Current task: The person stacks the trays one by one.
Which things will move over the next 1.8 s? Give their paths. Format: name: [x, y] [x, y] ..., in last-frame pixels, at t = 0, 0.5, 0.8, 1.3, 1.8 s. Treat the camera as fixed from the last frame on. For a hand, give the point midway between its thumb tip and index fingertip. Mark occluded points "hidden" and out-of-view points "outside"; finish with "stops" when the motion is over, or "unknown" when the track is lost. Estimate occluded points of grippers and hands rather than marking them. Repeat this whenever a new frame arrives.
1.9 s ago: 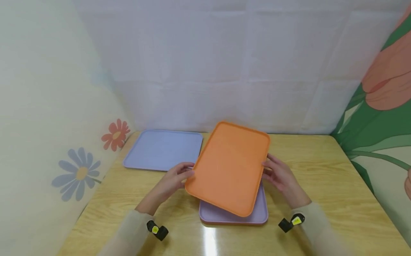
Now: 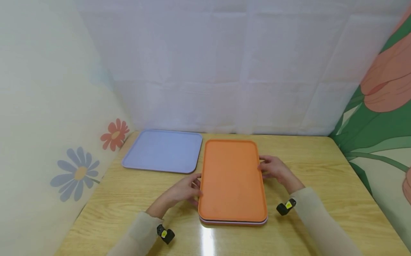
left hand: [191, 183] [190, 183] [186, 176] [165, 163] [142, 151]

